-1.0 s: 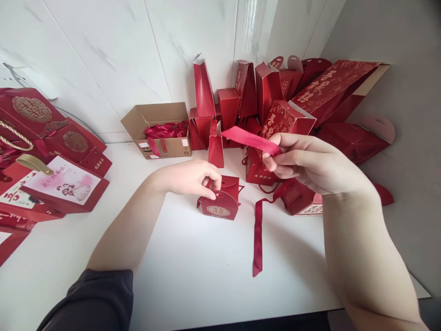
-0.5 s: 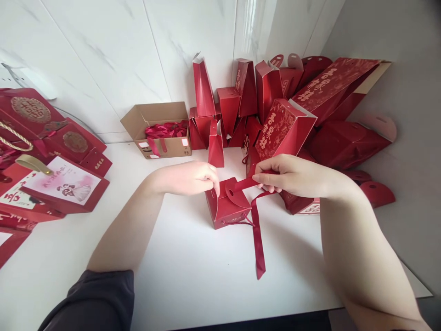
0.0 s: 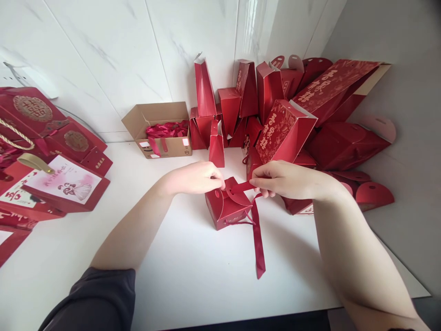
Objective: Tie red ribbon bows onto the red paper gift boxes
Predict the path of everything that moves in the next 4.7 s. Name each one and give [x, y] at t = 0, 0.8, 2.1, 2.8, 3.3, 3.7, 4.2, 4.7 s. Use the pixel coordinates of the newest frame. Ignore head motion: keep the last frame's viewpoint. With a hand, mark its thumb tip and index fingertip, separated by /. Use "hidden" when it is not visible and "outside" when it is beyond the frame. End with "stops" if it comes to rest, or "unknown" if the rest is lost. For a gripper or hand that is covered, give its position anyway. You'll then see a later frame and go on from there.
small red paper gift box with cord handles: [222, 213] [211, 227] [233, 175] [230, 200] stops
red satin ribbon: [256, 204] [259, 244] [254, 204] [256, 220] [256, 220] [256, 206] [256, 204] [256, 211]
right hand: [252, 183]/[262, 195] [218, 222]/[238, 205] [258, 157]/[269, 183] [249, 178]/[257, 185] [241, 186]/[244, 196] [258, 185]/[256, 190] [261, 182]/[262, 190] [253, 189]/[251, 196]

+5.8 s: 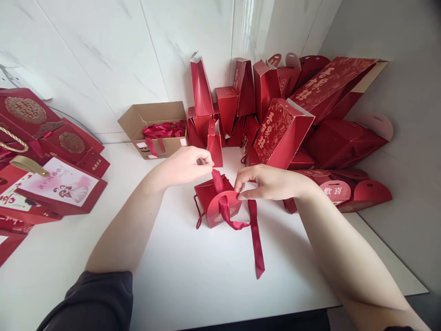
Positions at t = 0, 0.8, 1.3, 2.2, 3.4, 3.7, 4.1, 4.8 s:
small red paper gift box with cord handles: [218, 201] [218, 202] [219, 202] [218, 202] [195, 187] [195, 188] [195, 189] [228, 189]
red satin ribbon: [243, 223] [242, 213] [242, 213] [227, 205] [206, 182] [207, 183] [208, 171] [243, 138]
left hand: [212, 168]/[210, 175] [208, 174]/[211, 176] [213, 176]/[214, 179] [175, 127]/[174, 128] [159, 117]/[165, 118] [156, 118]/[162, 113] [166, 117]/[156, 96] [207, 70]/[206, 80]
right hand: [238, 197]/[237, 198] [218, 186]/[223, 197] [216, 184]/[223, 197] [236, 190]/[254, 203] [215, 191]/[216, 182] [216, 185]/[216, 179] [247, 157]/[243, 163] [269, 105]/[252, 106]

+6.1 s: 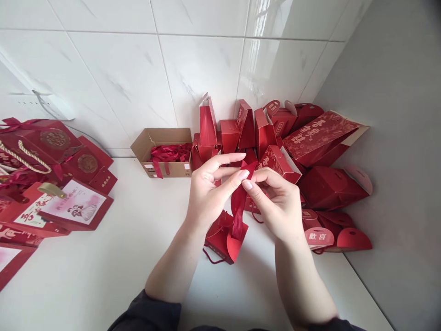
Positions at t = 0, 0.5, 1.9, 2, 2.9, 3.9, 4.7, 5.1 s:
small red paper gift box with cord handles: [226, 237] [228, 234] [229, 228] [229, 228] [229, 239] [230, 242] [230, 246] [229, 249]
red satin ribbon: [239, 202] [241, 179] [250, 180] [250, 180] [228, 209] [241, 220] [238, 224] [235, 224]
left hand: [248, 172]/[244, 155] [232, 206]/[245, 206] [232, 223]/[233, 216] [233, 221]/[233, 215] [233, 236]/[232, 234] [233, 240]/[235, 237] [232, 243]/[232, 239] [232, 247]/[234, 241]
right hand: [244, 183]/[247, 190] [247, 157]/[252, 166] [262, 158]/[266, 169] [261, 158]/[266, 169] [230, 196]/[227, 199] [252, 222]/[250, 224] [241, 234]/[233, 233] [240, 242]/[237, 241]

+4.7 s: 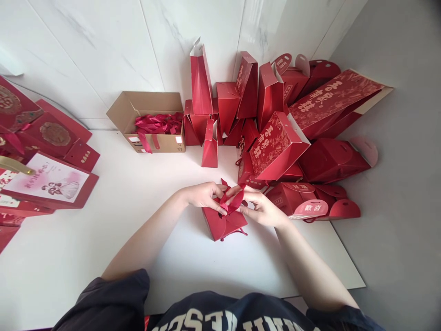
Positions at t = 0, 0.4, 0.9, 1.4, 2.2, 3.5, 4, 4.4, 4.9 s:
small red paper gift box with cord handles: [224, 220] [224, 222] [223, 223] [223, 224] [220, 217] [228, 216] stops
red satin ribbon: [233, 199] [230, 199] [224, 198] [225, 197] [225, 192] [230, 195] stops
left hand: [227, 217]/[226, 213] [227, 221]/[228, 215] [226, 222]/[229, 215] [227, 222]/[232, 216] [227, 205]/[220, 213] [231, 214]/[232, 207] [233, 197]/[230, 210] [233, 194]/[231, 203] [231, 199]/[227, 204]
right hand: [237, 208]/[227, 208] [235, 216]/[232, 216] [234, 214]/[219, 207] [228, 217]/[231, 212] [224, 206]/[231, 209] [228, 196]/[235, 202] [240, 191]/[236, 193] [249, 200]/[243, 197] [246, 200]/[244, 203]

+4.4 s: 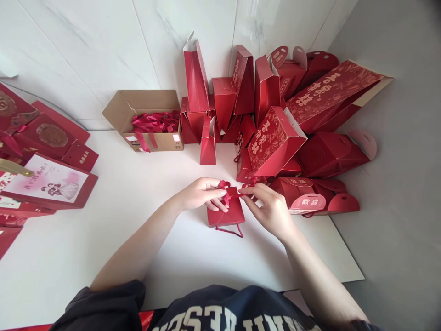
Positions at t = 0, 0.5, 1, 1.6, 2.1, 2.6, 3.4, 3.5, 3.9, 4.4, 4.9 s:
red satin ribbon: [227, 193] [229, 194] [226, 194] [226, 196] [227, 195] [224, 196] [228, 199] [229, 200] [232, 211] [231, 217] [229, 216]
left hand: [230, 191]/[228, 200] [228, 196]/[224, 201] [228, 196]/[224, 201] [227, 198]/[231, 200] [227, 196]/[224, 202] [227, 194]/[220, 197] [230, 208]/[224, 199] [228, 209]/[224, 200] [225, 207]/[227, 205] [222, 202]/[222, 203] [223, 205]/[220, 206]
right hand: [246, 196]/[240, 193] [243, 196]/[242, 200] [246, 199]/[239, 197] [230, 191]/[231, 198] [233, 199]/[241, 201] [234, 224]/[233, 228] [231, 230]/[229, 227] [231, 230]/[231, 225] [237, 201]/[227, 199] [230, 206]/[226, 204] [231, 206]/[227, 207]

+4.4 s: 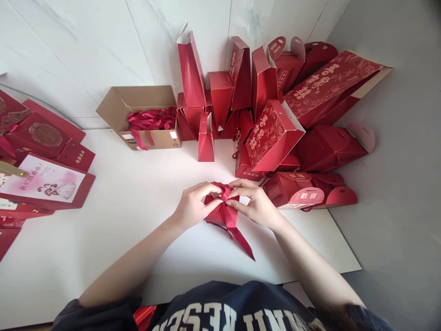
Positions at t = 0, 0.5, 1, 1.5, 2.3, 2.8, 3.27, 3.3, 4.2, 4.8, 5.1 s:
red satin ribbon: [229, 213] [228, 212] [227, 212] [228, 213] [228, 212] [227, 210] [228, 209] [228, 209] [230, 204] [235, 204] [227, 201]
left hand: [221, 198]/[221, 199] [221, 201]/[219, 202] [224, 202]/[220, 204] [223, 202]/[221, 205] [224, 203]/[222, 206] [224, 204]/[221, 206] stops
right hand: [229, 202]/[224, 200] [230, 203]/[226, 203] [235, 202]/[231, 201] [235, 203]/[232, 203] [236, 208]/[232, 207] [237, 206]/[233, 204] [237, 206]/[231, 204] [238, 205]/[233, 203] [253, 189]/[252, 214] [253, 193]/[247, 199] [235, 201]/[235, 210]

